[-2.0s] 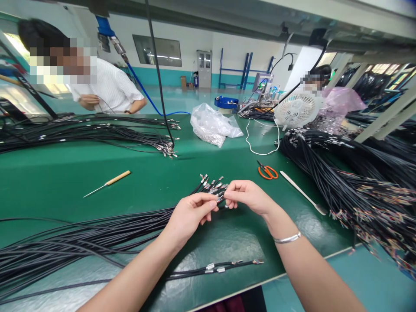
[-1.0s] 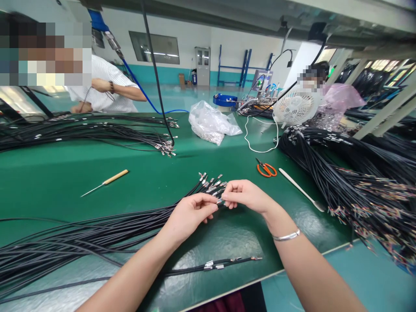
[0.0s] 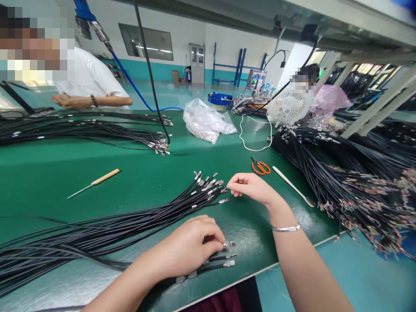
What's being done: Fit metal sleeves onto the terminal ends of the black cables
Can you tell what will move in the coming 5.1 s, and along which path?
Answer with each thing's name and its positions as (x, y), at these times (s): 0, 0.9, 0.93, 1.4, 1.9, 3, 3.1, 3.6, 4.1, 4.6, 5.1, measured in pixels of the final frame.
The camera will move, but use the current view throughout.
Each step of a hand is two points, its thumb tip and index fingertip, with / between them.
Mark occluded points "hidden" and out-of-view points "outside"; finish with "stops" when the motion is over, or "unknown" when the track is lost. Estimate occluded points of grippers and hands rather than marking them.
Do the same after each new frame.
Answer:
black cable with terminal: (136, 264) (195, 284) stops
black cable with terminal: hidden hidden hidden hidden (143, 223) (163, 220) (164, 220) stops
left hand: (222, 244)/(228, 249) (218, 207)/(224, 199) (219, 206)/(224, 199) (202, 208)/(204, 207) (195, 199)/(198, 203) (226, 200)/(232, 193) (226, 199)/(232, 196) (227, 193)/(228, 190) stops
right hand: (229, 188)/(230, 191) (228, 203)/(227, 199) (228, 204)/(227, 200) (230, 198)/(229, 199) (228, 189)/(226, 187) (231, 192)/(231, 190) (231, 192)/(233, 191) (231, 189)/(235, 193) (231, 186)/(235, 191) stops

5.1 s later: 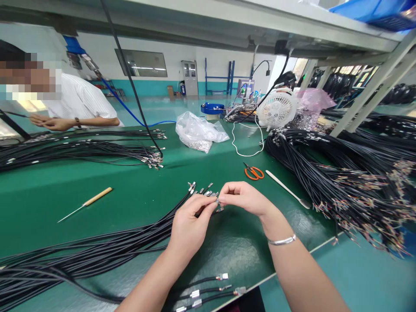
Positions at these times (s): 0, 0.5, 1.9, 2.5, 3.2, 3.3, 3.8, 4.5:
black cable with terminal: (150, 237) (148, 239) (140, 263) stops
black cable with terminal: hidden hidden hidden (139, 239) (148, 236) (148, 236) (150, 238) (151, 237)
left hand: (215, 203)/(219, 202) (219, 205)/(219, 208) (210, 236)/(213, 241) (193, 215)/(197, 216) (215, 205)/(221, 202) (215, 205)/(222, 202) (219, 204)/(220, 207) (217, 204)/(220, 199)

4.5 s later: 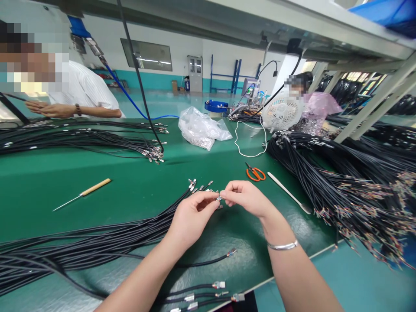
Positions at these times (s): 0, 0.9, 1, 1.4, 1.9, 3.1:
black cable with terminal: (150, 232) (151, 232) (151, 232) (152, 232) (121, 304) (106, 302)
left hand: (218, 202)/(221, 198) (217, 202)/(222, 201) (216, 202)/(220, 202) (217, 203)/(221, 201) (222, 288)/(221, 298) (211, 207)/(218, 205)
right hand: (221, 194)/(227, 200) (222, 193)/(227, 199) (222, 193)/(228, 199) (223, 195)/(228, 200) (225, 195)/(226, 201) (220, 203)/(219, 198)

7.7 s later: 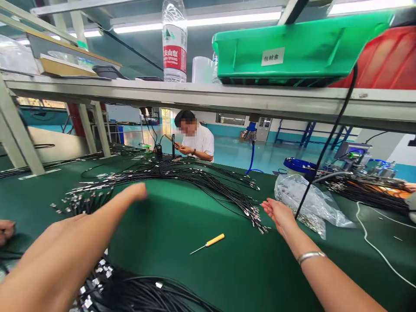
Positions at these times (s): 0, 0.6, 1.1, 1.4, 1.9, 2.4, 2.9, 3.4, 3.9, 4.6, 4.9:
left hand: (159, 183)/(157, 180) outside/(260, 308) unknown
right hand: (270, 205)/(268, 201) (289, 239)/(284, 235) unknown

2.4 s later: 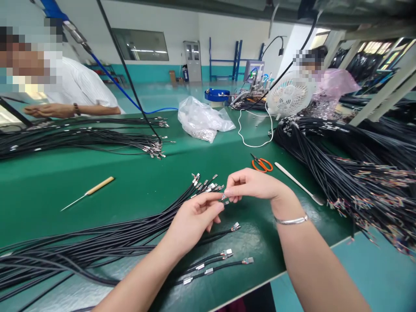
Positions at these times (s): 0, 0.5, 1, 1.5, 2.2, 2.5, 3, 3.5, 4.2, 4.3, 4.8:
orange-handled scissors: (261, 164) (261, 164) (261, 164) (261, 164) (261, 164) (261, 164) (256, 167) (313, 301) outside outside outside
black cable with terminal: (153, 234) (148, 238) (145, 240) (142, 243) (138, 256) (144, 265) (117, 310) (122, 307) outside outside outside
left hand: (223, 206)/(224, 198) (220, 199)/(221, 196) (218, 200)/(220, 195) (221, 203)/(226, 199) (224, 225)/(228, 218) (233, 239)/(234, 236) (235, 263)/(240, 271) (236, 271)/(241, 274) (235, 286)/(238, 286) (236, 284)/(238, 285) (236, 280)/(238, 279)
right hand: (226, 194)/(230, 197) (222, 190)/(227, 196) (220, 190)/(225, 197) (223, 196)/(226, 199) (228, 203)/(234, 209) (251, 216)/(253, 223) (261, 172)/(259, 165) (289, 304)/(285, 279) outside/(261, 296) outside/(260, 296) outside/(261, 292)

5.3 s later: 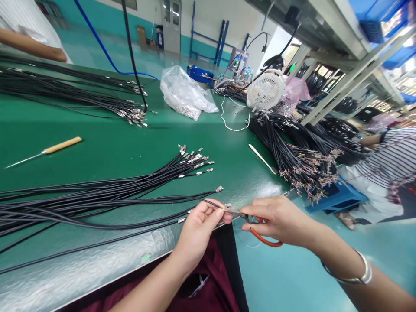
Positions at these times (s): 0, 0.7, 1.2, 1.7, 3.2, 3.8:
orange-handled scissors: (257, 225) (255, 225) (257, 224) (255, 225) (251, 169) (251, 169)
black cable with terminal: (127, 226) (127, 227) (126, 227) (125, 227) (63, 228) hidden
left hand: (223, 209)/(224, 209) (224, 209)/(224, 209) (224, 209)/(224, 208) (223, 208)/(224, 208) (133, 240)/(142, 225) (202, 172)/(207, 169)
right hand: (244, 228)/(240, 218) (242, 226)/(241, 219) (244, 225)/(241, 218) (242, 227)/(241, 221) (226, 178)/(222, 178) (210, 169)/(208, 168)

